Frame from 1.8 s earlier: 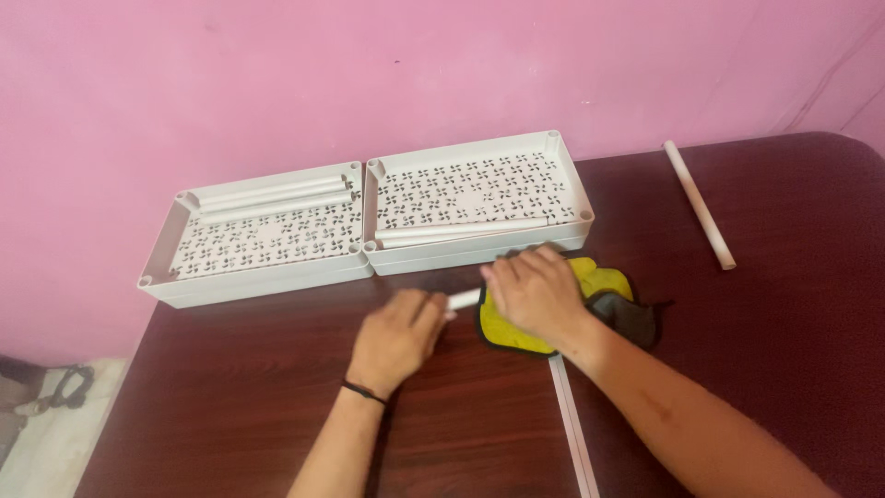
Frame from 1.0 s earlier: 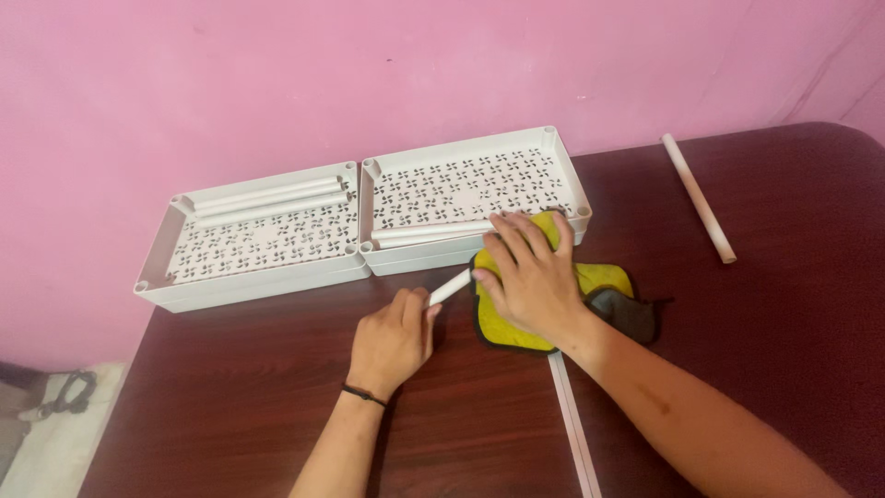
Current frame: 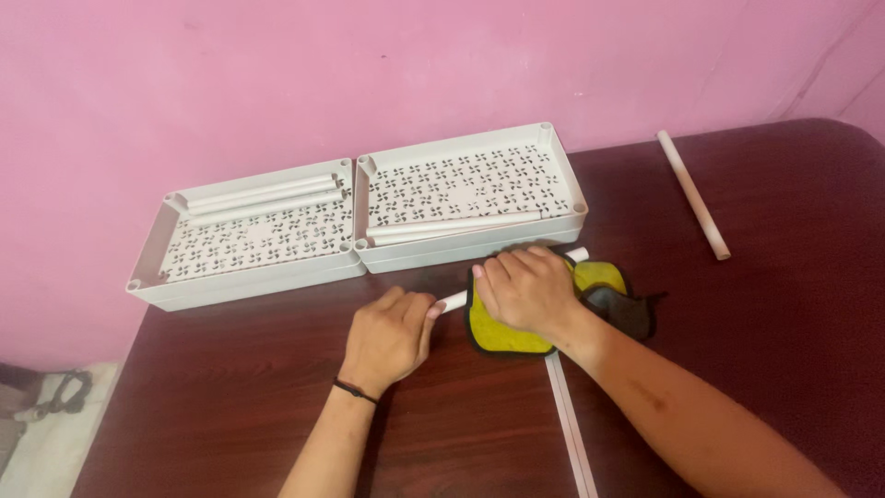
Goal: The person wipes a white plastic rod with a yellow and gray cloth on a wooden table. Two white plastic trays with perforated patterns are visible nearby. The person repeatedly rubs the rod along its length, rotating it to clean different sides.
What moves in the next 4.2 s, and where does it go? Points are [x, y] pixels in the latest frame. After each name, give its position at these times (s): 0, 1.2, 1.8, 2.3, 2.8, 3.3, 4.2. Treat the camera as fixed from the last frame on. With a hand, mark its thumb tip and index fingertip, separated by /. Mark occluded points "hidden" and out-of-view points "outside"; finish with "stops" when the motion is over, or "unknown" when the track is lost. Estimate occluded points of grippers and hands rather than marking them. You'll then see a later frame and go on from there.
white plastic rod: [489, 288] [457, 285] [399, 279] [384, 268] [487, 277] [479, 284] [497, 292]
left hand: [441, 306]/[431, 308] [416, 299]/[411, 282] [439, 309]/[357, 254] [420, 289]/[381, 277] [468, 311]/[449, 305] [431, 313]/[428, 318] [443, 312]/[437, 319]
right hand: [482, 268]/[503, 284] [482, 261]/[502, 275] [455, 325]/[465, 293] [472, 276]/[461, 253] [466, 295]/[464, 279] [464, 281]/[482, 268] [454, 300]/[472, 303]

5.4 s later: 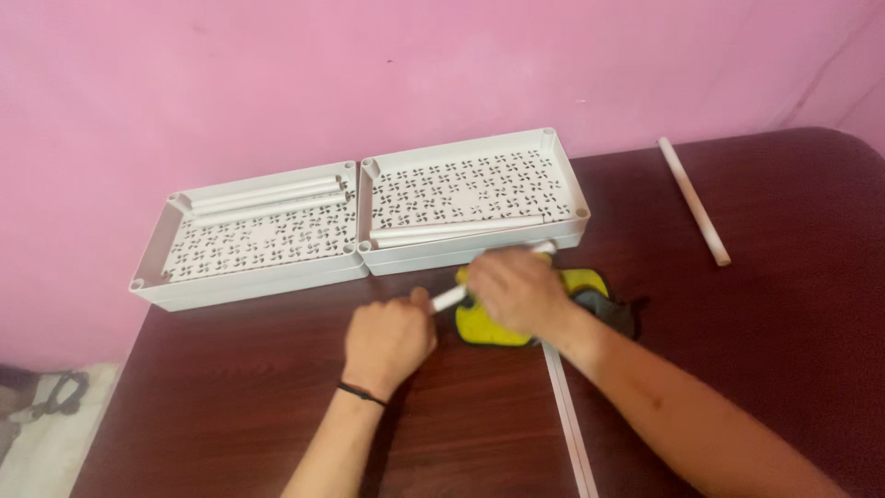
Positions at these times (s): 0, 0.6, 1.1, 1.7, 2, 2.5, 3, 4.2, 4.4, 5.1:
white plastic rod: [470, 288] [459, 270] [483, 283] [460, 270] [465, 274] [456, 280] [462, 277] [456, 277] [457, 280] [463, 284]
yellow and gray cloth: [550, 304] [548, 289] [550, 296] [553, 285] [535, 295] [530, 296] [534, 292] [541, 283] [545, 287] [539, 296]
left hand: [421, 306]/[414, 314] [424, 309]/[410, 310] [452, 320]/[433, 313] [439, 305]/[418, 314] [441, 316]/[428, 313] [425, 309]/[412, 315] [433, 303]/[417, 305] [440, 304]/[424, 312] [441, 307]/[425, 314] [437, 316]/[425, 315]
right hand: [468, 285]/[469, 279] [475, 265]/[464, 247] [453, 296]/[450, 283] [464, 276]/[457, 262] [446, 314]/[438, 298] [446, 298]/[440, 289] [464, 300]/[445, 282] [479, 273]/[464, 247] [470, 298]/[439, 274] [470, 311]/[441, 290]

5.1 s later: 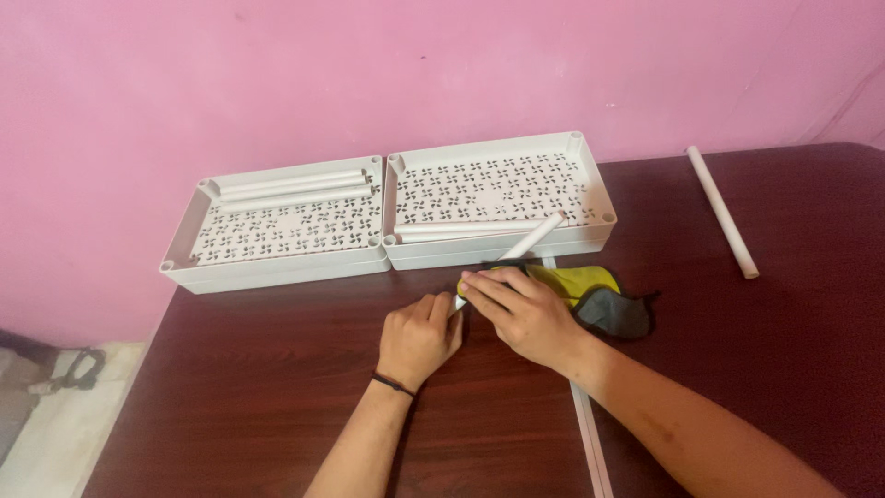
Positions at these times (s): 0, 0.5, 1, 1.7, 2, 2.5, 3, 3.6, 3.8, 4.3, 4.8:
right hand: [493, 305]/[466, 283] [476, 298]/[474, 285] [483, 286]/[474, 270] [523, 254]/[510, 235] [477, 306]/[469, 283] [501, 285]/[489, 264] [490, 287]/[477, 273] [487, 302]/[471, 279] [495, 294]/[469, 277] [485, 295]/[469, 276] [496, 291]/[468, 260]

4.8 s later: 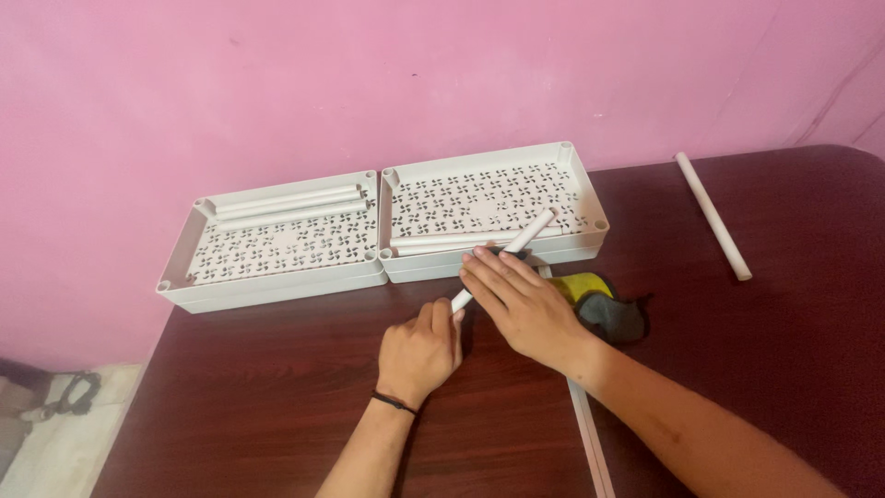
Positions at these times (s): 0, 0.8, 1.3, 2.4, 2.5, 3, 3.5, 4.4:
white plastic rod: [484, 279] [507, 314] [487, 307] [478, 304] [478, 309] [476, 303] [478, 301] [491, 312]
yellow and gray cloth: [570, 297] [573, 318] [567, 303] [565, 304] [564, 309] [568, 303] [565, 301] [568, 308]
left hand: [459, 313]/[445, 314] [478, 336]/[461, 331] [455, 327]/[439, 321] [445, 317]/[425, 323] [452, 321]/[432, 327] [436, 311]/[417, 321] [449, 312]/[422, 322] [472, 332]/[435, 333]
right hand: [493, 301]/[464, 272] [482, 306]/[505, 313] [500, 280]/[516, 287] [495, 278]/[516, 288] [488, 286]/[510, 297] [505, 272]/[519, 281] [506, 269]/[520, 281] [477, 306]/[500, 308]

